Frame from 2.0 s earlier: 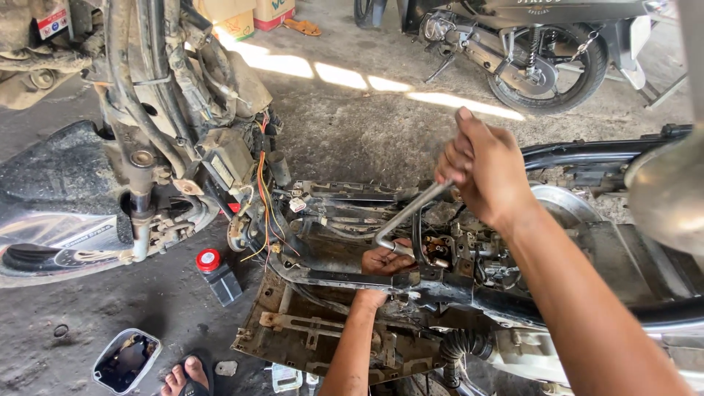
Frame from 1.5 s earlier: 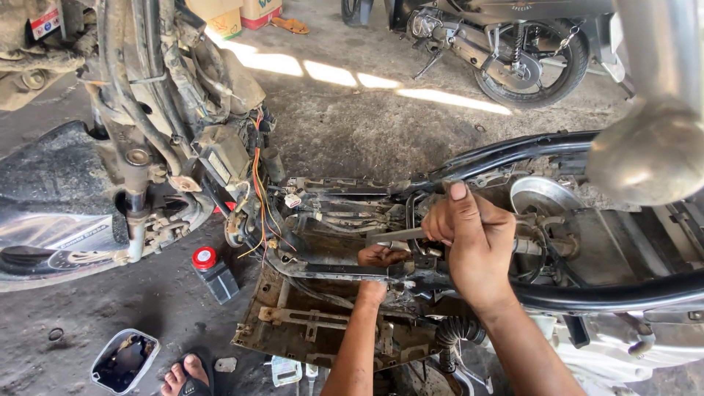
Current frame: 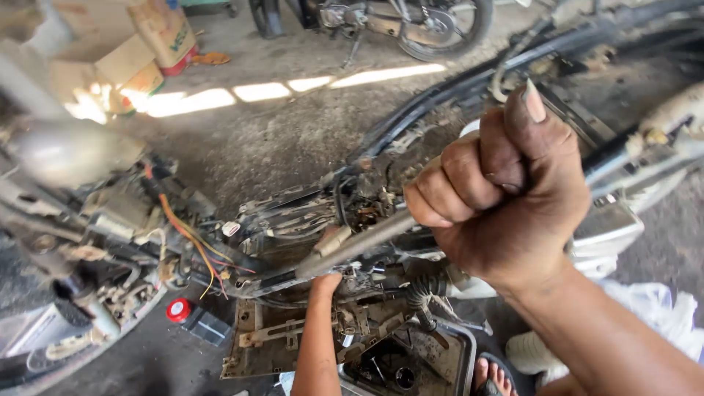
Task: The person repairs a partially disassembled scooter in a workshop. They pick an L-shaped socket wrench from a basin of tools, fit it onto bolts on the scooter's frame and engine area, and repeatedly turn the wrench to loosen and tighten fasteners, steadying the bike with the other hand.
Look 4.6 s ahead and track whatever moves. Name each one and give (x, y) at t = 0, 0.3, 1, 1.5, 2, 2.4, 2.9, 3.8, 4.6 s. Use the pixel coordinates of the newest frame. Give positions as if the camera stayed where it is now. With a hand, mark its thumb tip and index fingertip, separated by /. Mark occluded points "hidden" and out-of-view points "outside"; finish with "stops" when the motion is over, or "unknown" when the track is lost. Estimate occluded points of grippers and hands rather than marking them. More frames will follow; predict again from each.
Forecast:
L-shaped steel socket wrench: (374, 236) (498, 301) (534, 283) (441, 258) (299, 206) (316, 195) (315, 202) (309, 245) (309, 199)
left hand: (333, 244)/(338, 237) (340, 240)/(340, 240) (327, 229)/(327, 238) (333, 231)/(337, 236) (347, 240)/(342, 226) (358, 243)/(354, 232) (358, 249)/(352, 237) (352, 248)/(344, 239) (355, 249)/(350, 237)
right hand: (534, 99)/(515, 185) (547, 168)/(568, 226) (556, 179)/(582, 229) (515, 134)/(526, 190) (317, 111)/(319, 135) (294, 95)/(304, 122) (278, 113)/(299, 137) (266, 220)/(287, 248) (284, 97)/(295, 127)

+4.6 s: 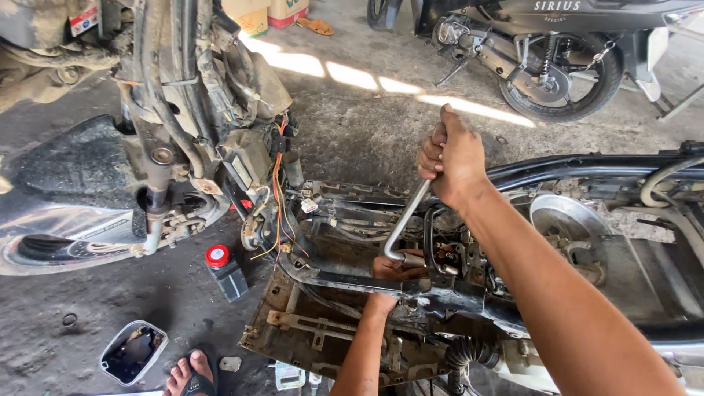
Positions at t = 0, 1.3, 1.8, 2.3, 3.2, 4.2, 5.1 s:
L-shaped steel socket wrench: (410, 209) (418, 224) (399, 213) (402, 230) (402, 222) (402, 220) (408, 192)
left hand: (423, 271)/(421, 257) (408, 261)/(409, 264) (414, 274)/(412, 266) (413, 276)/(417, 271) (436, 276)/(427, 274) (429, 274)/(422, 269) (430, 256)/(424, 253)
right hand: (449, 106)/(449, 140) (481, 133)/(472, 167) (434, 122)/(435, 146) (425, 135)/(429, 168) (430, 136)/(424, 155) (443, 137)/(436, 162) (431, 116)/(423, 136)

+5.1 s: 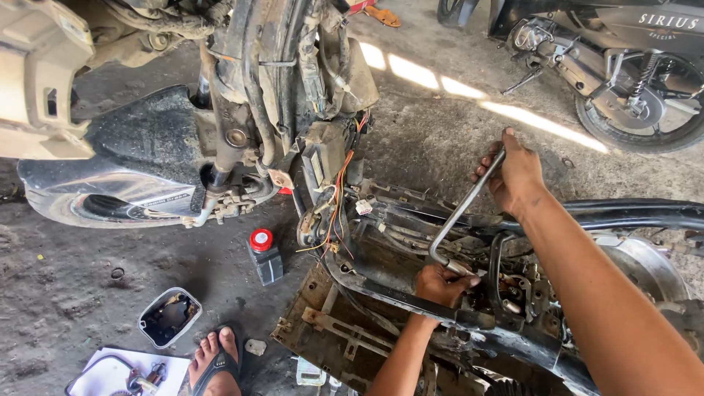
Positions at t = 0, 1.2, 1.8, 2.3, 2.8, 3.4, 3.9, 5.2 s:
L-shaped steel socket wrench: (463, 207) (465, 202) (489, 205) (488, 208) (484, 212) (455, 223) (460, 226) (466, 246)
left hand: (474, 278)/(467, 274) (474, 271)/(468, 270) (495, 271)/(492, 263) (495, 275)/(495, 272) (489, 270)/(487, 270) (462, 293)/(458, 286) (457, 299)/(454, 298) (473, 301)/(458, 297)
right hand: (509, 129)/(495, 150) (523, 124)/(524, 145) (558, 109)/(555, 138) (552, 122)/(555, 144) (564, 127)/(558, 154) (503, 144)/(504, 166) (500, 151)/(496, 172) (545, 169)/(540, 195)

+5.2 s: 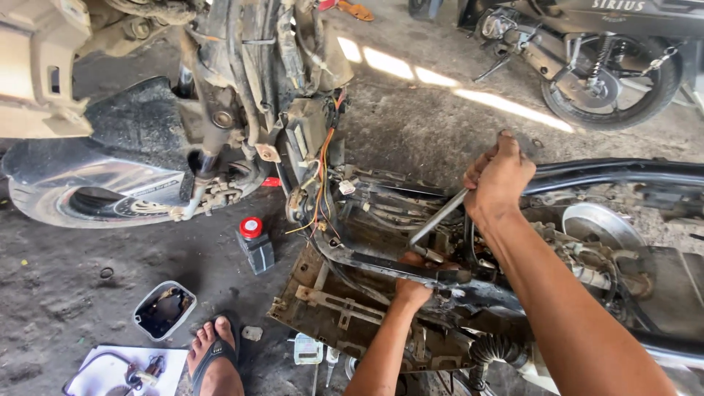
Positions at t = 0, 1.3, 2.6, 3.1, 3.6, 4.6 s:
L-shaped steel socket wrench: (442, 212) (448, 197) (464, 214) (462, 220) (464, 226) (503, 210)
left hand: (453, 265)/(440, 264) (435, 259)/(441, 252) (454, 270)/(452, 250) (454, 266)/(440, 240) (457, 268)/(442, 238) (439, 254)/(438, 238)
right hand: (503, 132)/(501, 155) (510, 113)/(510, 137) (560, 131)/(547, 173) (561, 146)/(544, 186) (572, 164)/(550, 205) (628, 133)/(596, 177)

